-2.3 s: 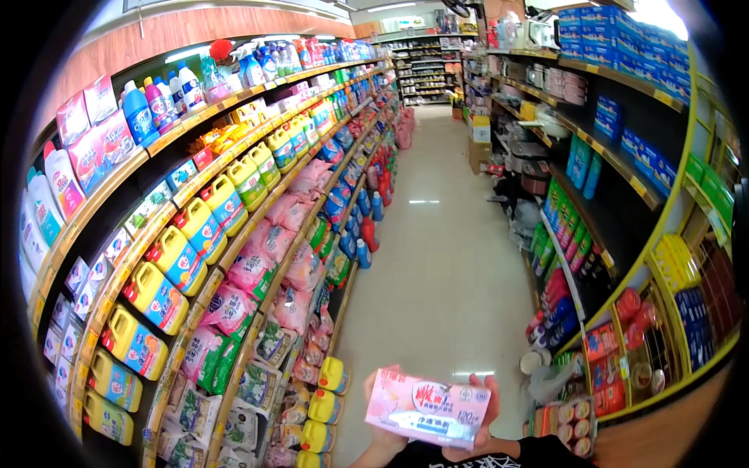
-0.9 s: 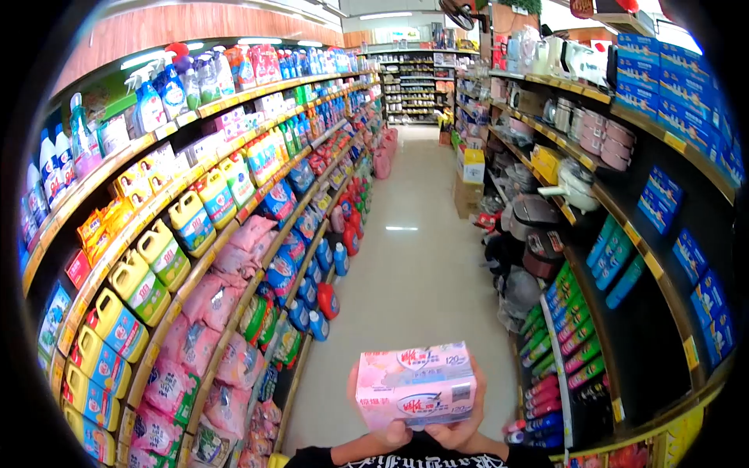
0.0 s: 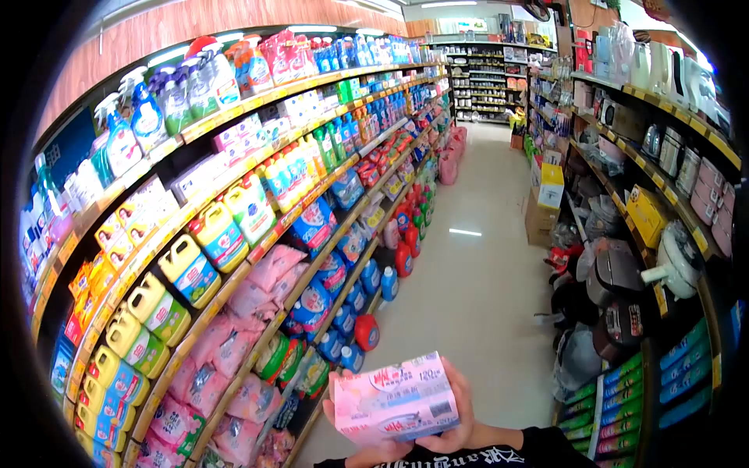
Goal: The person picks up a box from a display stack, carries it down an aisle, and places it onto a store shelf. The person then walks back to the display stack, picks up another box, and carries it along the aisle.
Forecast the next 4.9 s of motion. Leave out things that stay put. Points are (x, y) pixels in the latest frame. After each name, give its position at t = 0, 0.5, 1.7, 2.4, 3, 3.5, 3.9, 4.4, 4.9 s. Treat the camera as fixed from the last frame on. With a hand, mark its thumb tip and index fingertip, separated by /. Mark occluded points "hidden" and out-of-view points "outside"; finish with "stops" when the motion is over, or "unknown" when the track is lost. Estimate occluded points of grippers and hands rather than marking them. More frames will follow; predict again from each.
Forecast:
pink soap box: (393, 400) (480, 279) (391, 140) (416, 117) (384, 108) (351, 100) (333, 97) stops
left hand: (390, 425)/(338, 377) (474, 298)/(434, 271) (389, 165)/(373, 145) (412, 135)/(403, 118) (379, 123)/(373, 110) (344, 116)/(342, 104) (329, 107)/(327, 97) (326, 105)/(326, 99) (345, 126)/(343, 118)
right hand: (409, 437)/(442, 378) (474, 330)/(512, 285) (402, 160)/(413, 148) (424, 138)/(432, 126) (394, 125)/(399, 114) (362, 115)/(361, 103) (340, 105)/(336, 98) (332, 102)/(328, 97) (349, 108)/(342, 103)

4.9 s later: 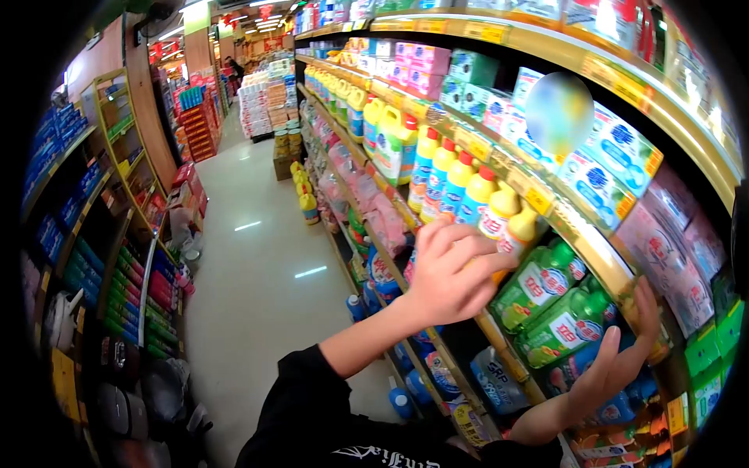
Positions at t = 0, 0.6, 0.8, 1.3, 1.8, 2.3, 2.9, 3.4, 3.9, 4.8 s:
left hand: (481, 273)/(509, 258) (188, 294)/(190, 299) (156, 306)/(159, 313) (165, 260)/(163, 262) (196, 207)/(189, 209) (202, 181)/(200, 185) (172, 171)/(179, 172) (167, 171)/(166, 169) (186, 144)/(191, 146) (200, 125)/(194, 120)
right hand: (614, 328)/(638, 289) (291, 237)/(294, 213) (265, 242)/(267, 221) (241, 213)/(241, 199) (283, 176)/(285, 168) (286, 166)/(290, 160) (242, 149)/(245, 143) (224, 144)/(225, 139) (242, 125)/(244, 121) (243, 118)/(247, 115)

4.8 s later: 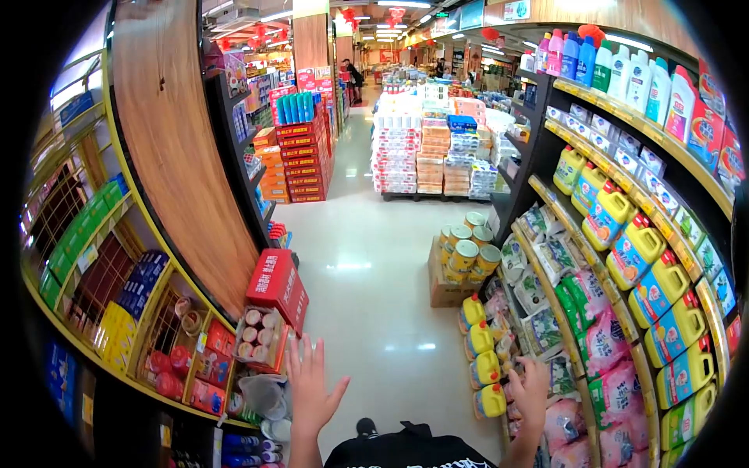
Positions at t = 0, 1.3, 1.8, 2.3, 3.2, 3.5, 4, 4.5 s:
left hand: (349, 380)/(319, 341) (364, 237)/(371, 224) (360, 207)/(364, 203) (343, 163)/(340, 160) (371, 143)/(370, 140) (389, 140)/(389, 137) (394, 133)/(397, 130) (374, 122)/(374, 117)
right hand: (511, 376)/(521, 363) (504, 254)/(509, 248) (482, 213)/(488, 208) (450, 184)/(458, 181) (454, 146)/(458, 144) (465, 158)/(470, 156) (463, 152)/(467, 150) (435, 132)/(439, 130)

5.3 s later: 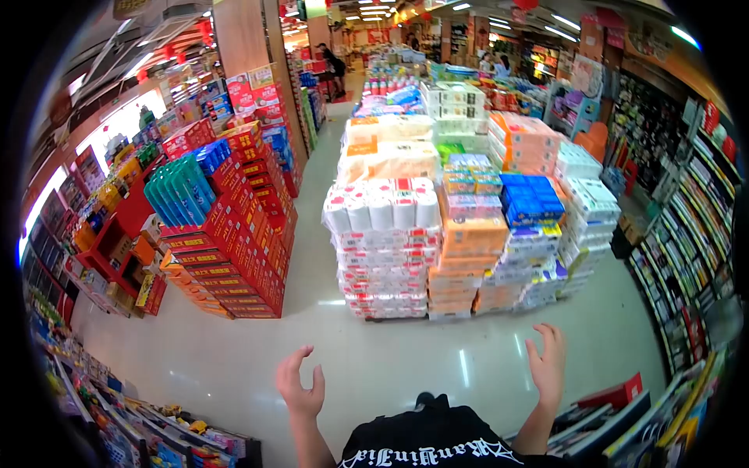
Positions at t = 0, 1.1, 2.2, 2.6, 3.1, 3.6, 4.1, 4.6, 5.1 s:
pink soap box: (460, 204) (460, 204) (462, 208) (463, 203) (443, 193) (468, 225) (439, 324) (303, 430) outside
left hand: (316, 367)/(304, 349) (399, 187)/(398, 170) (453, 211)/(454, 197) (460, 203)/(457, 187) (433, 182)/(431, 179) (456, 211)/(463, 223) (435, 304)/(461, 315) (320, 398)/(353, 447) outside
right hand: (530, 344)/(537, 329) (521, 229)/(526, 221) (472, 214)/(469, 198) (474, 208)/(470, 194) (455, 193)/(463, 188) (467, 220)/(486, 224) (411, 322)/(438, 348) (256, 406)/(278, 457) (219, 467)/outside

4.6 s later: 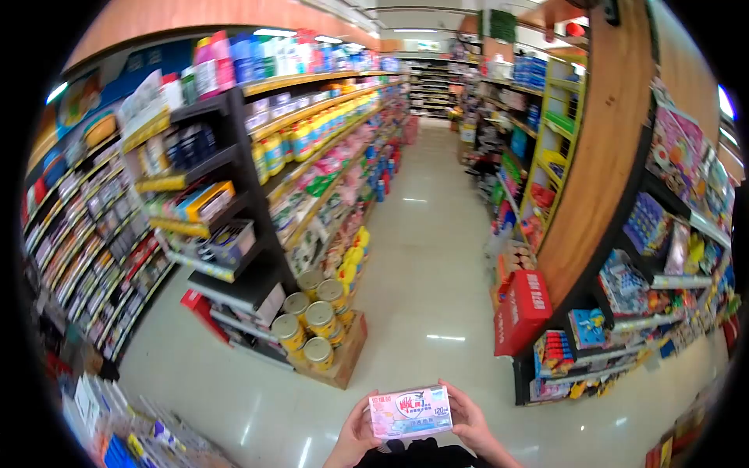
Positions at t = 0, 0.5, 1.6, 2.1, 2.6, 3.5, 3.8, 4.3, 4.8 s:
pink soap box: (411, 413) (486, 325) (479, 184) (499, 176) (478, 153) (458, 137) (465, 135) (464, 133) (452, 120)
left hand: (379, 439)/(371, 394) (451, 354)/(446, 325) (462, 204)/(455, 198) (485, 192)/(479, 189) (467, 167)/(463, 163) (449, 149)/(442, 150) (458, 144)/(452, 145) (457, 139)/(455, 142) (445, 130)/(445, 128)
right hand: (449, 430)/(440, 384) (503, 355)/(502, 328) (493, 205)/(490, 203) (510, 193)/(509, 194) (487, 169)/(488, 172) (466, 149)/(462, 151) (473, 146)/(469, 148) (471, 143)/(469, 148) (458, 129)/(459, 130)

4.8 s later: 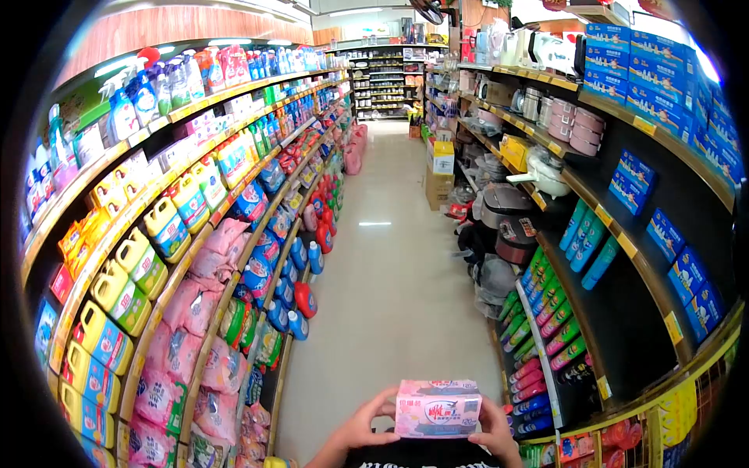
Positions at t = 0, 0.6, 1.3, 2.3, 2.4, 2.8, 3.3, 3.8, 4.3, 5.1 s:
pink soap box: (438, 409) (379, 308) (413, 237) (362, 172) (359, 165) (351, 136) (327, 119) (285, 100) (266, 97) (265, 101)
left hand: (397, 435)/(399, 387) (362, 329)/(349, 311) (395, 244)/(387, 238) (351, 177)/(347, 176) (350, 170)/(346, 168) (356, 141)/(340, 139) (324, 125)/(316, 116) (280, 106)/(277, 96) (266, 102)/(264, 97) (277, 112)/(275, 108)
right hand: (461, 438)/(466, 391) (408, 311)/(398, 290) (431, 235)/(425, 234) (372, 170)/(373, 166) (370, 164)/(370, 160) (362, 139)/(361, 131) (336, 125)/(336, 119) (292, 108)/(292, 100) (271, 100)/(270, 93) (285, 103)/(279, 102)

